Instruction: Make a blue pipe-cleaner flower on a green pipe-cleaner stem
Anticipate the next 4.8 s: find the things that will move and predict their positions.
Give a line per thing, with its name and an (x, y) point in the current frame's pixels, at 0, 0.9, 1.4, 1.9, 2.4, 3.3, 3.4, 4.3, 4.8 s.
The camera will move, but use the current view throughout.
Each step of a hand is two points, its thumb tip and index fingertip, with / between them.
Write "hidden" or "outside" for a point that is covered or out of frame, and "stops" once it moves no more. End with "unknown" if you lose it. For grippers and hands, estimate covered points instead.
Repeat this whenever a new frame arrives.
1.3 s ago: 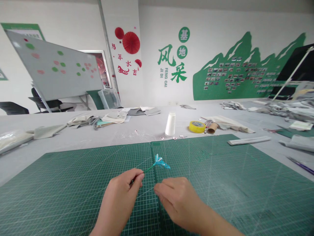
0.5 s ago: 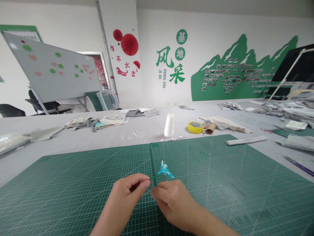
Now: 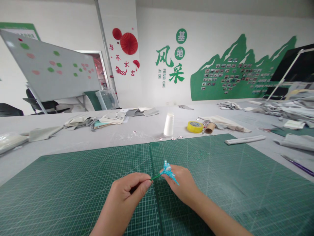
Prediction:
blue flower on green stem: (163, 172) (157, 166) (156, 164) (157, 167) (159, 168) (169, 189) (166, 181) (159, 172) (161, 174)
left hand: (150, 181)/(152, 186) (144, 177)/(147, 179) (143, 175)/(146, 175) (143, 177)/(147, 176) (145, 178)/(148, 181) (155, 192)/(155, 205) (152, 187)/(155, 195) (148, 179)/(150, 187) (150, 184)/(148, 195)
right hand: (165, 172)/(164, 179) (167, 188)/(152, 176) (169, 202)/(156, 170) (152, 189)/(150, 179) (162, 186)/(156, 184) (163, 182)/(166, 184) (161, 188)/(166, 189) (158, 211)/(162, 208) (159, 202)/(162, 199)

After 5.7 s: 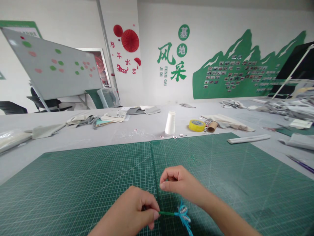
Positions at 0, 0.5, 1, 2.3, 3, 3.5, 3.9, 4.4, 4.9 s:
blue flower on green stem: (177, 214) (161, 182) (157, 168) (172, 190) (160, 163) (163, 164) (165, 167) (177, 192) (174, 194)
left hand: (153, 213)/(158, 231) (146, 190)/(146, 204) (143, 177)/(145, 189) (153, 190)/(152, 200) (146, 174)/(149, 173) (148, 175)/(150, 180) (149, 178)/(152, 181) (155, 191)/(160, 199) (152, 194)/(154, 204)
right hand: (160, 188)/(163, 190) (158, 195)/(158, 202) (161, 192)/(161, 202) (162, 178)/(164, 185) (161, 183)/(162, 192) (161, 178)/(161, 188) (159, 177)/(155, 183) (161, 181)/(164, 185) (162, 181)/(164, 186)

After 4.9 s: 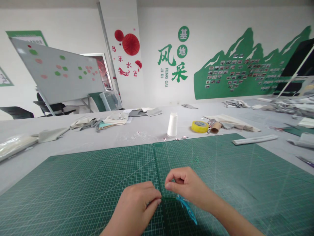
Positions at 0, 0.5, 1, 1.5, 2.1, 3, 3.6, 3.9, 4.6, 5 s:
blue flower on green stem: (179, 199) (166, 174) (163, 169) (172, 174) (184, 208) (163, 170) (162, 167) (162, 168) (162, 167) (178, 189)
left hand: (156, 199)/(159, 209) (149, 182)/(154, 187) (147, 180)/(151, 183) (153, 183)/(157, 190) (159, 203)/(163, 218) (145, 180)/(150, 184) (144, 178)/(149, 180) (145, 179)/(150, 182) (147, 178)/(150, 183) (157, 191)/(160, 201)
right hand: (166, 185)/(168, 191) (167, 189)/(165, 198) (165, 190)/(166, 202) (160, 183)/(163, 190) (165, 187)/(168, 190) (166, 188)/(163, 197) (166, 190)/(161, 197) (167, 188)/(163, 194) (161, 185)/(163, 197) (160, 182)/(164, 187)

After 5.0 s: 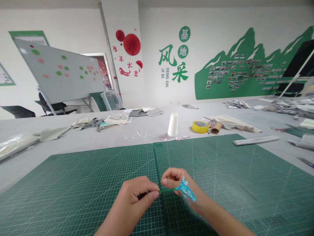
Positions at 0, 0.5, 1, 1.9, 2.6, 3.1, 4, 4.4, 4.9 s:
blue flower on green stem: (178, 189) (178, 202) (164, 170) (163, 167) (166, 168) (184, 209) (163, 167) (170, 173) (185, 206)
left hand: (157, 190)/(160, 200) (155, 200)/(156, 213) (147, 179)/(151, 182) (146, 178)/(151, 180) (150, 179)/(154, 185) (160, 207)/(163, 219) (147, 178)/(150, 180) (151, 182)/(156, 188) (159, 201)/(161, 217)
right hand: (160, 182)/(164, 186) (164, 185)/(167, 190) (166, 187)/(166, 198) (165, 190)/(160, 196) (160, 183)/(162, 192) (163, 187)/(168, 189) (164, 186)/(160, 192) (159, 182)/(160, 190) (165, 185)/(169, 190)

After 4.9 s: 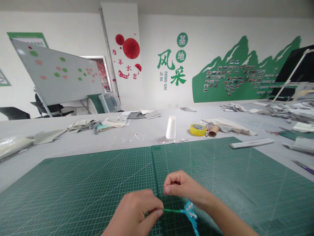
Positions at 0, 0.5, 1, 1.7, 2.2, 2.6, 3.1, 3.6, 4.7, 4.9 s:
blue flower on green stem: (183, 212) (176, 204) (163, 177) (160, 172) (161, 171) (162, 172) (163, 172) (159, 169) (162, 171) (162, 170)
left hand: (156, 207)/(159, 224) (153, 203)/(153, 219) (145, 186)/(148, 194) (144, 183)/(148, 187) (144, 184)/(150, 179) (146, 184)/(155, 179) (146, 185)/(154, 179) (142, 182)/(149, 176) (145, 185)/(153, 179) (145, 183)/(152, 178)
right hand: (163, 190)/(167, 195) (162, 187)/(163, 194) (162, 192)/(161, 202) (163, 193)/(161, 203) (163, 193)/(159, 201) (153, 193)/(151, 181) (156, 188)/(158, 193) (159, 198)/(158, 199) (154, 189)/(157, 201) (153, 189)/(157, 200)

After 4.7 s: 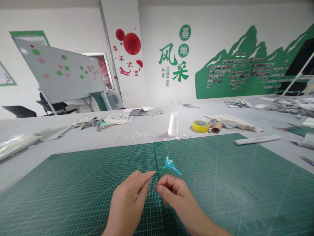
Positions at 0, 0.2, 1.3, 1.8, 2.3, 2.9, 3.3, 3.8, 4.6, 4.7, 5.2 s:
blue flower on green stem: (165, 167) (164, 165) (162, 162) (159, 161) (164, 165) (167, 168) (188, 211) (173, 184) (168, 169) (177, 184) (186, 212)
left hand: (148, 180)/(155, 174) (147, 178)/(155, 173) (146, 177)/(152, 172) (143, 175)/(148, 169) (147, 178)/(154, 172) (150, 179)/(153, 184) (161, 204)/(167, 220) (151, 189)/(154, 199) (148, 178)/(152, 182) (155, 187)/(159, 195) (160, 202)/(158, 218)
right hand: (156, 184)/(160, 196) (155, 184)/(160, 195) (157, 193)/(158, 196) (153, 203)/(158, 202) (153, 200)/(154, 173) (156, 188)/(158, 191) (165, 182)/(168, 184) (168, 182)/(171, 191) (159, 188)/(163, 194) (160, 186)/(164, 189) (164, 184)/(167, 188)

